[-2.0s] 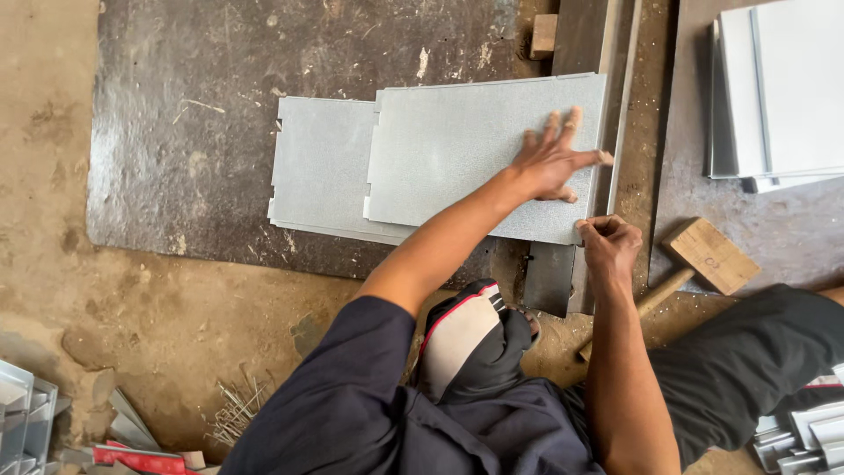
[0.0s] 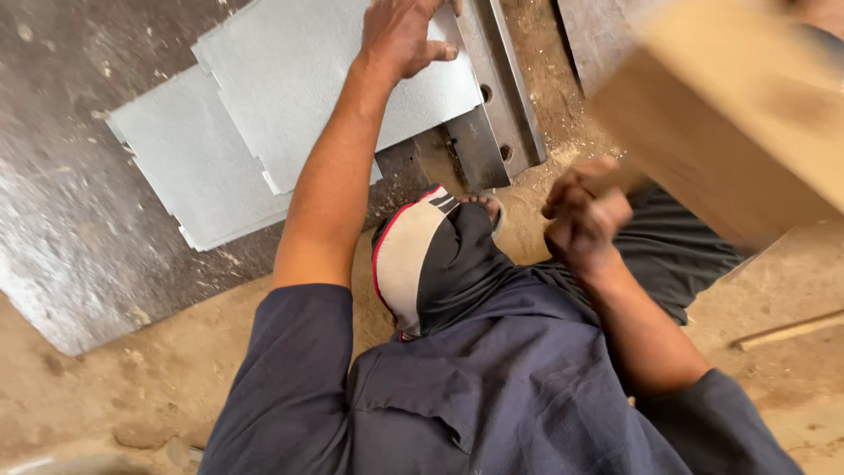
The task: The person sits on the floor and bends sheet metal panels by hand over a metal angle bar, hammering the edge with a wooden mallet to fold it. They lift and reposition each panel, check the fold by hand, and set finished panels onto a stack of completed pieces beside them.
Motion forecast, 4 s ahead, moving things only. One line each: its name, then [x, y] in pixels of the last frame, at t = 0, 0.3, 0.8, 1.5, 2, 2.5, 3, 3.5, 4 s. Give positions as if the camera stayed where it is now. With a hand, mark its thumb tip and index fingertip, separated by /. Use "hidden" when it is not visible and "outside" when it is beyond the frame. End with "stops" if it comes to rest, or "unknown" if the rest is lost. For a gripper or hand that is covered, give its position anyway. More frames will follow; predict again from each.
wooden mallet: [725, 132] [730, 67] [650, 39] outside outside outside outside outside outside
right hand: [572, 179]/[562, 197] [589, 162]/[569, 188] [581, 155]/[567, 189] [524, 90]/[523, 124] [532, 10]/[534, 49] outside/[531, 35] [531, 17]/[538, 62] outside/[534, 31] outside/[542, 3]

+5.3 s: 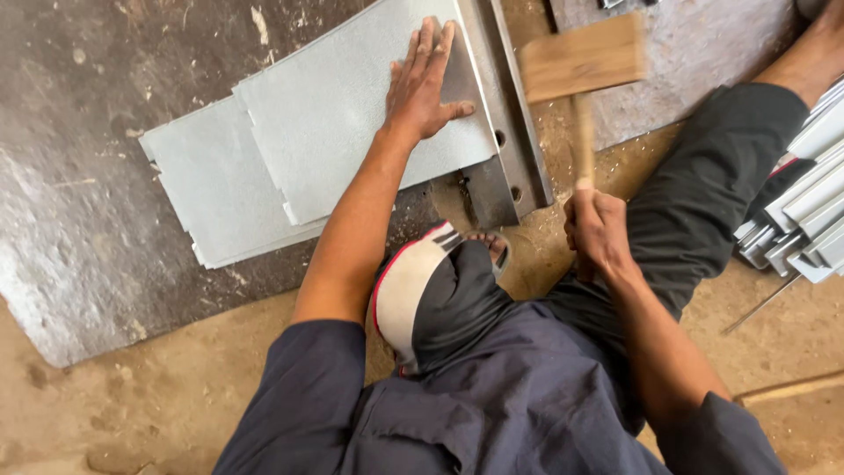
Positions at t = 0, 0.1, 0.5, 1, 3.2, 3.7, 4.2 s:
wooden mallet: [582, 69] [702, 41] [515, 22] outside [546, 126] [589, 114] [690, 116]
notched grey sheet metal panel: [363, 103] [361, 108] [366, 101] [364, 97] [368, 116] [371, 125] [372, 124]
left hand: [470, 112]/[451, 27] [469, 112]/[450, 26] [470, 116]/[449, 29] [470, 115]/[449, 27] [473, 100]/[476, 52] [489, 72]/[470, 73] [488, 100]/[466, 91]
right hand: [575, 189]/[568, 220] [589, 175]/[572, 201] [562, 127]/[550, 164] [554, 95]/[545, 120] [569, 207]/[570, 240] [590, 217]/[585, 249] [606, 255]/[597, 263]

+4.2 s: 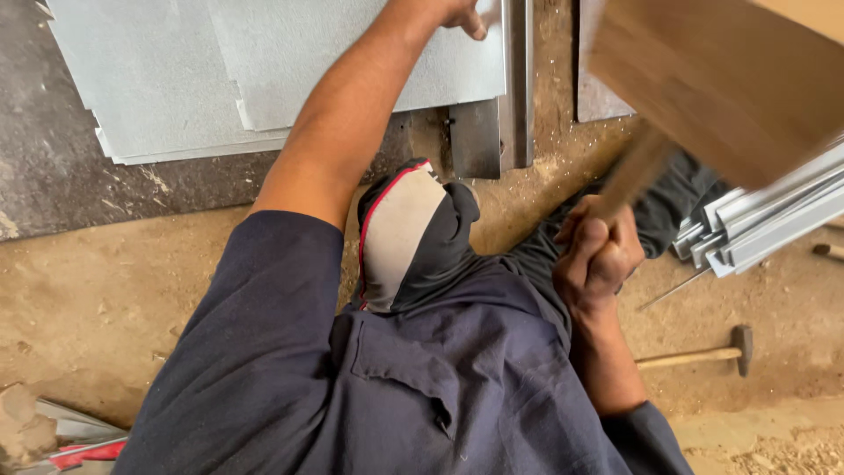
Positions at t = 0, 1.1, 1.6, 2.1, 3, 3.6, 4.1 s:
wooden mallet: [705, 92] [654, 112] [587, 83] [694, 116] outside outside outside
left hand: [488, 36]/[466, 19] [473, 42]/outside [471, 43]/outside unknown
right hand: [589, 218]/[572, 226] [557, 202]/[540, 225] [550, 200]/[545, 222] [567, 204]/[548, 222] [566, 40]/[558, 82] [618, 11]/[585, 51] [579, 52]/[569, 90]

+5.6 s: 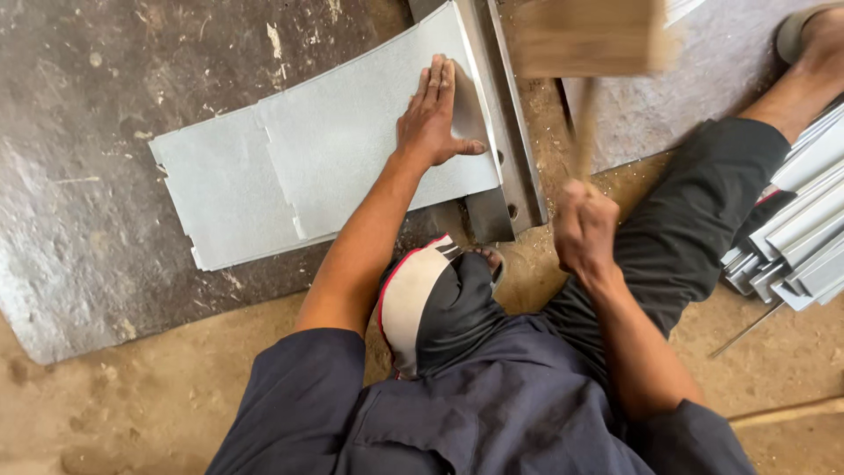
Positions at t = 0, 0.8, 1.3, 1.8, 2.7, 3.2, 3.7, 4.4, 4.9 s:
wooden mallet: [588, 46] [590, 68] [517, 41] [606, 47] [545, 143] [620, 118] [608, 122] stops
notched grey sheet metal panel: [378, 132] [380, 127] [379, 125] [381, 133] [379, 128] [388, 118] [360, 94] [376, 120] [368, 110]
left hand: [481, 159]/[449, 63] [475, 158]/[454, 61] [474, 161]/[453, 64] [475, 156]/[453, 61] [466, 157]/[448, 72] [447, 143]/[476, 107] [362, 110]/[380, 71] [246, 111]/[246, 121] [270, 131]/[243, 120]
right hand: [558, 190]/[555, 217] [579, 176]/[563, 207] [549, 139]/[539, 176] [559, 121]/[542, 157] [564, 241]/[555, 274] [580, 197]/[570, 225] [557, 199]/[563, 216] [551, 144]/[521, 153] [502, 159]/[502, 154]

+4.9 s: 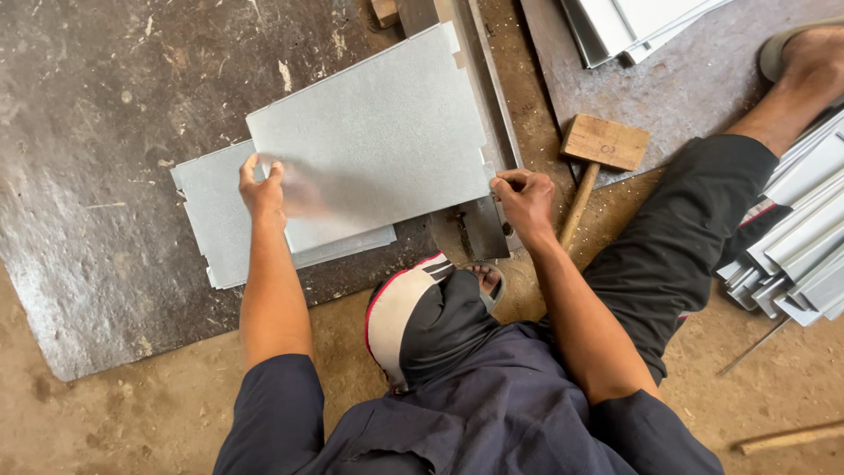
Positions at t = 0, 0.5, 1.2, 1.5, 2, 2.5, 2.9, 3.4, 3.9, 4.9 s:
wooden mallet: [603, 148] [603, 148] [593, 147] [544, 173] [535, 169] [615, 173] [599, 161] [557, 163] [535, 15] outside
notched grey sheet metal panel: [369, 139] [372, 145] [368, 157] [368, 163] [370, 166] [368, 162] [366, 159] [368, 147] stops
left hand: [279, 160]/[255, 151] [473, 151]/[481, 106] [473, 152]/[474, 117] [478, 150]/[475, 120] [481, 152]/[476, 123] unknown
right hand: [498, 182]/[499, 177] [497, 177]/[498, 175] [585, 228]/[577, 252] [553, 259]/[554, 287] [549, 280]/[556, 285] [580, 265]/[569, 290] [585, 256]/[571, 286] [567, 251]/[567, 278] [544, 132]/[542, 168] [553, 104]/[544, 124]

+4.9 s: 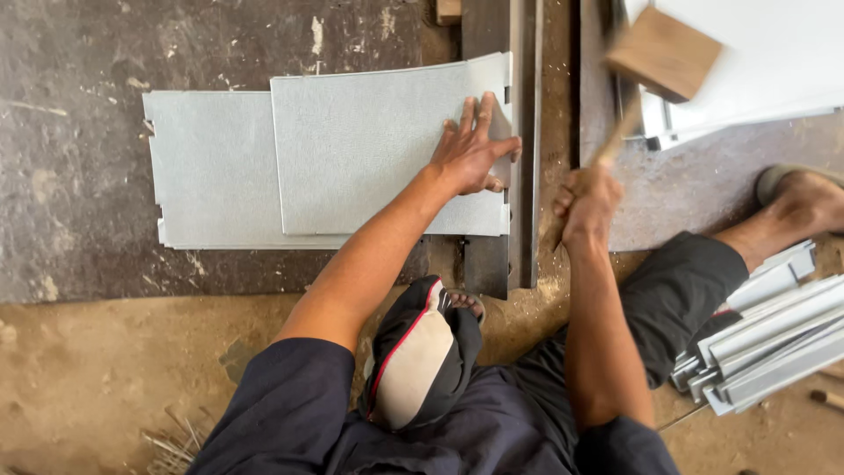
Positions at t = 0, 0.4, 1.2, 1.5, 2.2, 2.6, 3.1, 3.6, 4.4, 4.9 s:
wooden mallet: [658, 63] [658, 65] [591, 100] [589, 142] [581, 151] [637, 125] [579, 120] [563, 169] [551, 200] [556, 198]
left hand: [491, 186]/[521, 146] [497, 189]/[518, 147] [495, 196]/[487, 107] [491, 194]/[488, 110] [486, 192]/[494, 113] [487, 192]/[494, 112] [487, 191]/[495, 112] [487, 188]/[495, 112] [497, 188]/[513, 147] [499, 191]/[521, 144]
right hand: [585, 172]/[572, 187] [582, 165]/[570, 184] [568, 221]/[561, 250] [559, 256]/[553, 272] [557, 253]/[548, 277] [571, 225]/[553, 245] [557, 214]/[545, 242] [552, 261]/[540, 286] [539, 275]/[533, 298] [544, 270]/[535, 298]

